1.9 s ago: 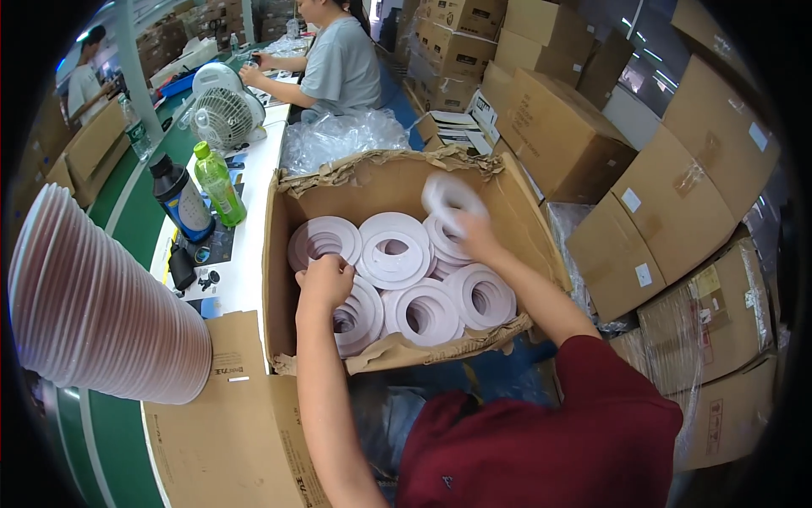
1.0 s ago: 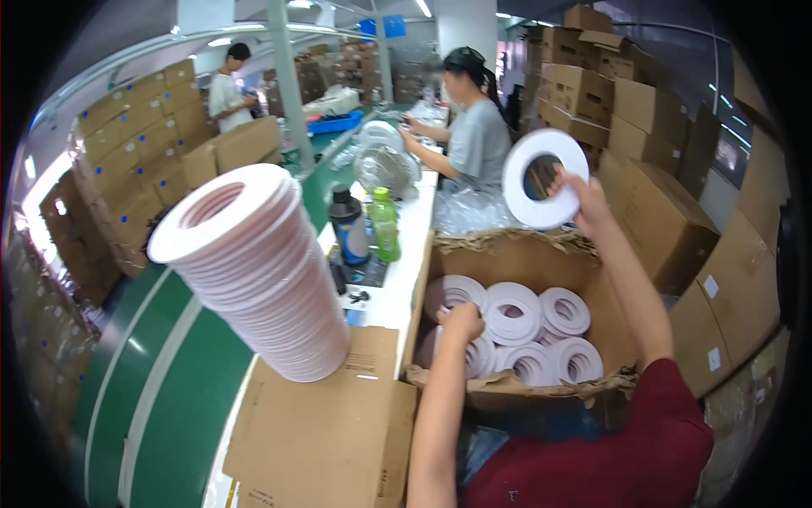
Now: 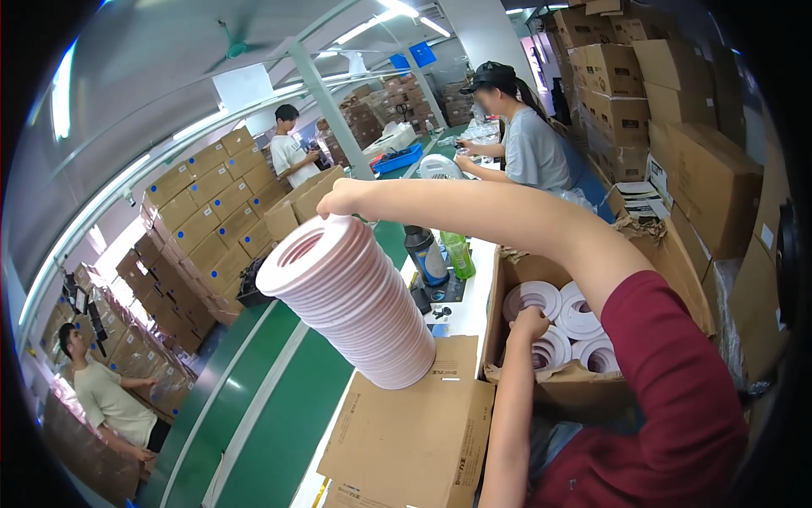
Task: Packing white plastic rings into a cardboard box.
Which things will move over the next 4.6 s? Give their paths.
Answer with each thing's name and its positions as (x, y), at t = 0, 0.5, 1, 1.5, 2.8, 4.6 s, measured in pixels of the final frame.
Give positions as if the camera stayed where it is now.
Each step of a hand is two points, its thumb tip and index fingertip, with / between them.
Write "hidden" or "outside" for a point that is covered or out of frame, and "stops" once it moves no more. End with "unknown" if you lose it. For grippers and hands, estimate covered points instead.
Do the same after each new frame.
white plastic ring: (304, 251) (298, 249) (309, 236) (307, 243) stops
white plastic ring: hidden hidden hidden hidden (584, 288) (607, 257)
white plastic ring: hidden hidden hidden hidden (581, 290) (555, 296)
left hand: (546, 320)/(544, 319) (546, 323)/(541, 320) (540, 319)/(532, 317) (531, 342)/(526, 339) (591, 310)/(581, 301) (560, 300)/(545, 276)
right hand: (321, 211)/(326, 211) (280, 309)/(290, 273) (300, 303)/(296, 272) (469, 257)/(466, 224) (584, 275)/(583, 274) (609, 255)/(607, 251)

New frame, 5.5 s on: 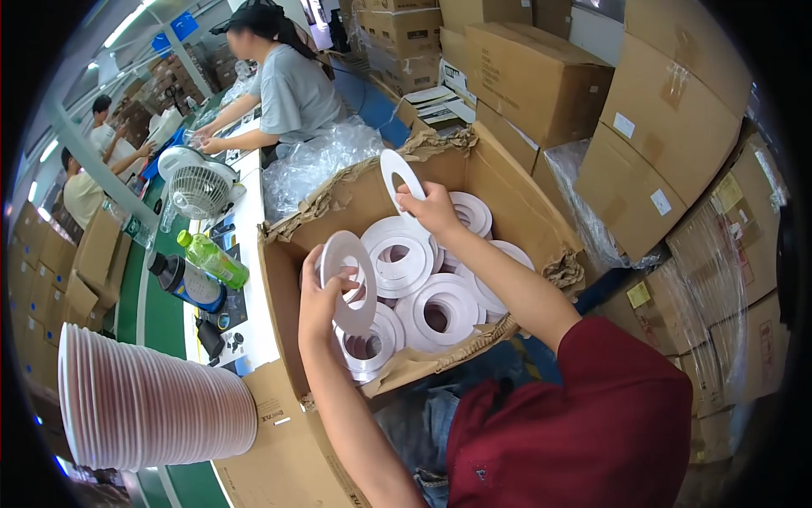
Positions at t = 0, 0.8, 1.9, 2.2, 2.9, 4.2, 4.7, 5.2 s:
white plastic ring: (403, 187) (405, 157) (382, 177) (399, 187) (394, 229) (404, 184) (407, 168) (391, 164)
white plastic ring: (348, 282) (325, 257) (331, 266) (333, 266) (334, 266) (340, 265) (350, 275) (348, 268)
left hand: (341, 278)/(325, 251) (336, 267)/(319, 249) (328, 265)/(315, 253) (331, 265)/(318, 253) (335, 267)/(324, 254) (336, 266)/(333, 258) (348, 270)/(342, 270) (347, 269)/(338, 267)
right hand: (396, 198)/(398, 191) (404, 183)/(405, 164) (397, 199)/(386, 188) (402, 193)/(394, 181) (388, 223)/(384, 216) (407, 189)/(408, 186) (401, 212)/(410, 204) (400, 213)/(406, 208)

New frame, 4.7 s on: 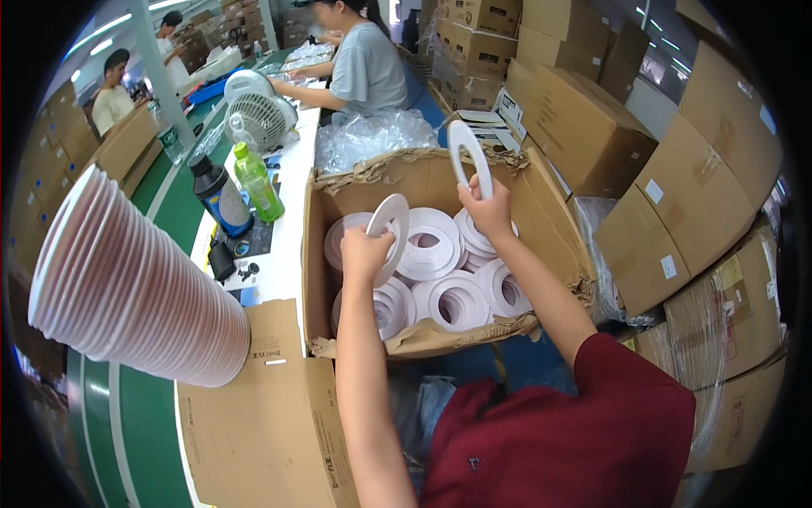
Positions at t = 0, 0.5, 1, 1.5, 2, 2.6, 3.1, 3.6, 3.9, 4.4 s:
white plastic ring: (469, 163) (455, 155) (423, 208) (432, 187) (426, 226) (424, 234) (423, 212) (385, 195) (160, 54) (38, 242)
white plastic ring: (387, 240) (387, 234) (386, 245) (389, 238) (353, 179) (390, 208) (341, 212) (382, 199) (184, 68) (66, 228)
left hand: (388, 234)/(380, 235) (387, 234)/(376, 231) (387, 234)/(379, 230) (386, 237)/(379, 231) (371, 216)/(369, 210) (380, 233)/(383, 224) (339, 203)/(342, 209) (326, 205)/(369, 198) (315, 205)/(349, 188) (355, 203)/(374, 194)
right hand: (452, 198)/(461, 194) (450, 199)/(456, 196) (454, 197)/(458, 196) (449, 210)/(456, 208) (435, 225)/(437, 225) (426, 236)/(427, 232) (443, 208)/(437, 202) (394, 176)/(390, 146) (211, 58)/(205, 47) (72, 204)/(82, 188)

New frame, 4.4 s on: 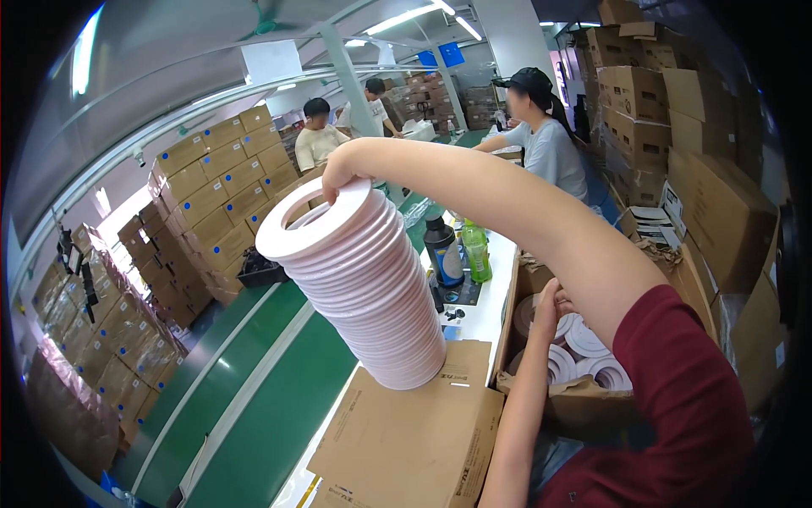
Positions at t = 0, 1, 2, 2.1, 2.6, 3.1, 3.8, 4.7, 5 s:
left hand: (555, 279)/(569, 275) (265, 302)/(260, 287) (287, 293)/(299, 271) (286, 292)/(297, 270) (280, 306)/(298, 288) (319, 336)/(322, 323) (335, 344)/(340, 328) (306, 332)/(318, 312) (296, 319)/(310, 296)
right hand: (331, 205)/(338, 199) (392, 230)/(369, 242) (394, 225)/(367, 234) (394, 221)/(365, 232) (405, 231)/(378, 238) (430, 291)/(417, 288) (432, 302)/(415, 304) (427, 269)/(411, 265) (409, 248)/(389, 245)

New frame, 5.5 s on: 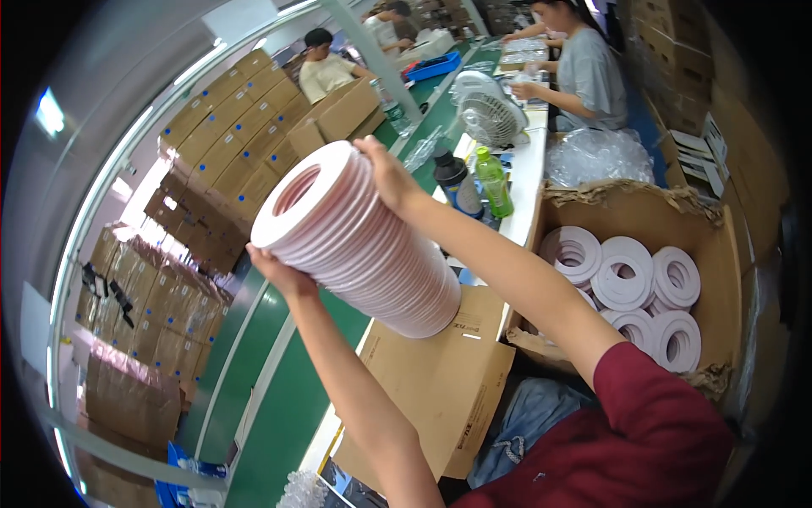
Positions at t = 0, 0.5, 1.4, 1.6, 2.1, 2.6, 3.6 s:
left hand: (249, 243)/(273, 222) (283, 251)/(262, 241) (609, 259)/(596, 242) (579, 268)/(570, 256) (572, 274)/(574, 266) (612, 253)/(604, 236) (569, 243)/(565, 246)
right hand: (374, 135)/(355, 142) (481, 149)/(461, 137) (635, 235)/(620, 240) (627, 253)/(629, 244) (626, 247)/(614, 254) (655, 230)/(635, 233) (685, 222)/(652, 203)

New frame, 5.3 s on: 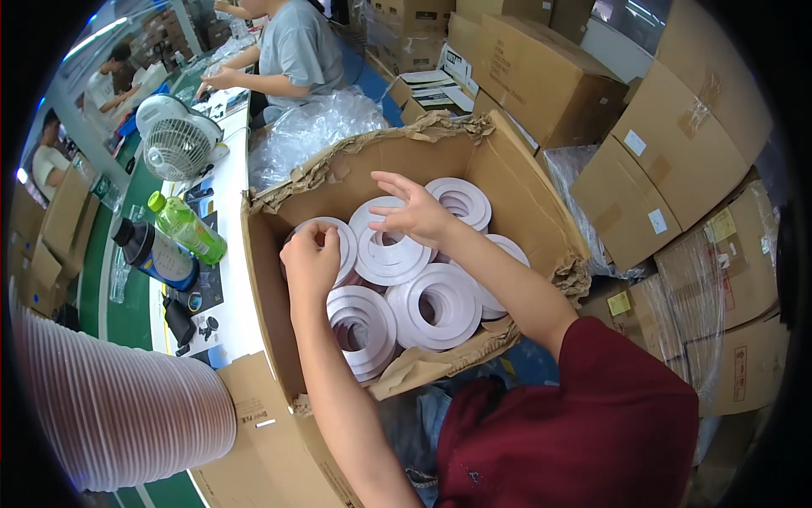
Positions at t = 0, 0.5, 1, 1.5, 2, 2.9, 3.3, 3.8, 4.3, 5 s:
small bunch of white plastic rings: (390, 243) (390, 243) (390, 243) (390, 243) (390, 243) (390, 243) (388, 241) (387, 239) (398, 222) (379, 223)
left hand: (331, 230)/(330, 231) (337, 233)/(338, 238) (341, 238)/(339, 239) (338, 238)/(336, 240) (333, 245)/(330, 248) (341, 248)/(335, 247) (343, 255)/(340, 257) (347, 261)/(342, 262) (352, 256)/(348, 255) (387, 226)/(379, 217)

